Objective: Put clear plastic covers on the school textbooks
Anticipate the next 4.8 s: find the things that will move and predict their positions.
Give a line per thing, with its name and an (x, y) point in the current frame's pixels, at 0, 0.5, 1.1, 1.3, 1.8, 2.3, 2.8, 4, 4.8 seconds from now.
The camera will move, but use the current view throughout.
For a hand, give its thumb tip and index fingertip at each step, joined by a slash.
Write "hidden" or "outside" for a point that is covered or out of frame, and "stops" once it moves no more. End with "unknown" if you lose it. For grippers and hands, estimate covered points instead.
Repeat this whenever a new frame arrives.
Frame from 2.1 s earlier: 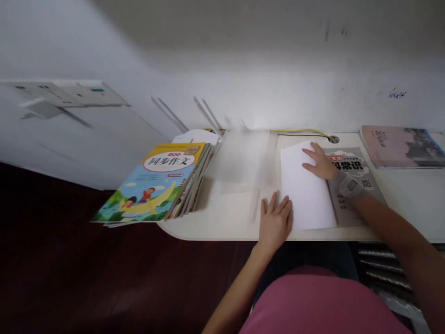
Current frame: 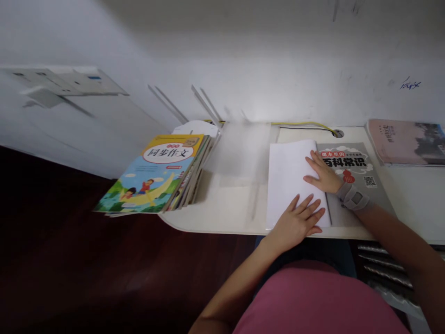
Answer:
white illustrated encyclopedia book: (323, 185) (322, 184) (320, 184) (319, 184) (318, 184) (320, 184) (318, 182) (333, 191) (326, 183)
clear plastic book cover: (263, 187) (263, 187) (263, 187) (263, 187) (263, 187) (263, 187) (254, 187) (353, 188) (333, 176)
left hand: (320, 232)/(323, 211) (318, 231)/(323, 210) (311, 228)/(318, 210) (309, 229)/(315, 212) (307, 228)/(312, 213) (304, 227)/(308, 213) (246, 198)/(242, 199) (316, 168)/(305, 154) (290, 146)/(287, 144)
right hand: (303, 178)/(304, 158) (302, 181)/(302, 159) (302, 174)/(305, 155) (300, 178)/(303, 158) (297, 183)/(302, 159) (298, 182)/(303, 162) (287, 242)/(287, 208) (376, 189)/(375, 191) (361, 152)/(357, 151)

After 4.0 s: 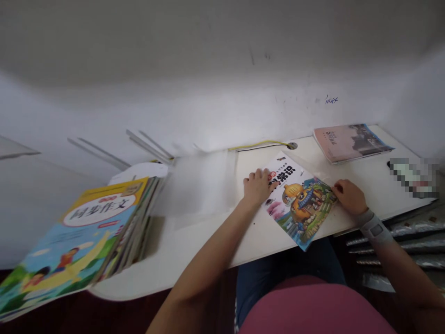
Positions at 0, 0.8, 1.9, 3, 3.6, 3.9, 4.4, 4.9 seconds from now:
white illustrated encyclopedia book: (299, 199) (293, 193) (291, 193) (289, 193) (287, 193) (288, 192) (284, 191) (287, 194)
clear plastic book cover: (306, 193) (291, 186) (290, 191) (289, 191) (287, 191) (287, 190) (284, 187) (287, 191)
left hand: (278, 182)/(267, 171) (250, 167)/(248, 166) (269, 177)/(264, 168) (259, 179)/(250, 170) (245, 174)/(236, 163) (250, 173)/(237, 159) (249, 172)/(242, 175) (251, 175)/(246, 175)
right hand: (333, 187)/(334, 189) (314, 157)/(313, 157) (297, 172)/(299, 162) (300, 170)/(299, 162) (299, 169)/(299, 161) (300, 168)/(300, 161) (312, 157)/(313, 159) (308, 157)/(312, 159)

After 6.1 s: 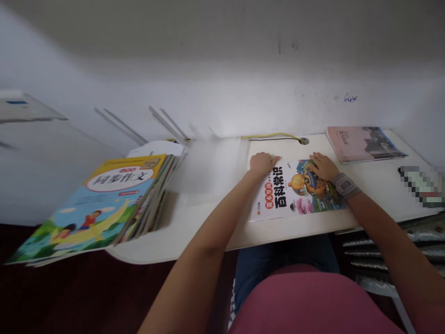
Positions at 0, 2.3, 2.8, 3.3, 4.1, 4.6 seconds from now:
white illustrated encyclopedia book: (296, 186) (366, 140) (360, 143) stops
clear plastic book cover: (296, 186) (366, 140) (360, 143) stops
clear plastic book cover: hidden hidden hidden (208, 169) (259, 143) (283, 193)
left hand: (279, 157)/(271, 164) (349, 158)/(339, 147) (288, 160)/(289, 150) (225, 178)/(227, 180) (210, 178)/(217, 178) (234, 208)/(233, 200)

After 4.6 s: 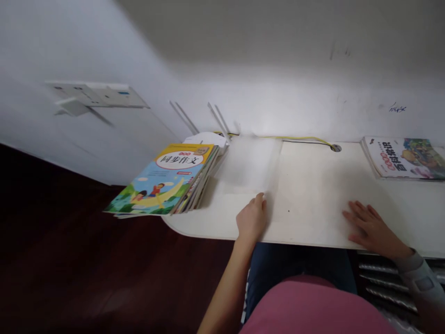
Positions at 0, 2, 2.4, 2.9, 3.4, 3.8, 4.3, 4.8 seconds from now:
yellow and blue composition book: (164, 177) (309, 200) (295, 189) (286, 191) (285, 191) (286, 191) (284, 191) (291, 191)
clear plastic book cover: (313, 197) (323, 194) stops
left hand: (264, 202)/(263, 195) (286, 193)/(289, 187) (270, 189)/(269, 182) (255, 194)/(259, 184) (265, 201)/(258, 193) (271, 197)/(263, 191) (267, 195)/(262, 189) (324, 216)/(331, 196)
right hand: (350, 234)/(344, 213) (347, 206)/(348, 189) (338, 208)/(339, 192) (319, 225)/(314, 209) (310, 225)/(307, 210) (309, 224)/(307, 210) (309, 223)/(306, 210) (338, 210)/(331, 201)

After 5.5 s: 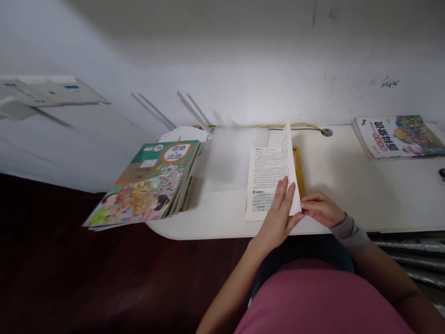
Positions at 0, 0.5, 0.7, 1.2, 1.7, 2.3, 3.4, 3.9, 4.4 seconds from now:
yellow and blue composition book: (278, 182) (278, 180) (282, 183) (291, 182) (294, 182) (296, 182) stops
clear plastic book cover: (311, 181) (311, 181) (311, 181) (339, 180) (345, 180) (350, 180) (353, 179) stops
left hand: (300, 214)/(293, 184) (308, 222)/(304, 194) (315, 212)/(314, 186) (334, 203)/(332, 188) (339, 203)/(337, 188) (346, 211)/(343, 195) (325, 201)/(321, 180) (328, 202)/(325, 181) (331, 202)/(327, 183)
right hand: (300, 206)/(300, 210) (301, 199)/(301, 208) (318, 202)/(316, 193) (336, 207)/(335, 190) (344, 205)/(345, 187) (343, 206)/(346, 187) (347, 199)/(348, 182) stops

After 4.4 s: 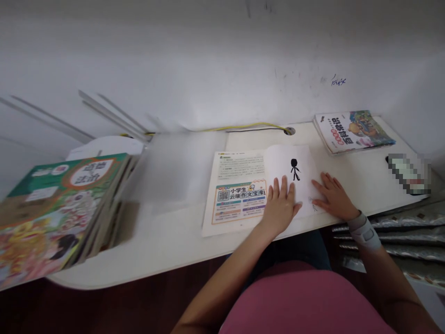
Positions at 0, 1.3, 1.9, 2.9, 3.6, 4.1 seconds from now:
yellow and blue composition book: (264, 188) (272, 185) (279, 185) (314, 176) (310, 183) (309, 182)
clear plastic book cover: (314, 178) (272, 185) (276, 186) (263, 176) (255, 192) (253, 190)
left hand: (298, 204)/(293, 185) (239, 203)/(225, 186) (234, 202)/(220, 186) (238, 177)/(237, 184) (294, 207)/(283, 188) (300, 210)/(288, 186)
right hand: (313, 201)/(312, 181) (281, 219)/(280, 196) (291, 217)/(289, 195) (343, 162)/(323, 164) (338, 182)/(335, 176) (338, 182)/(331, 178)

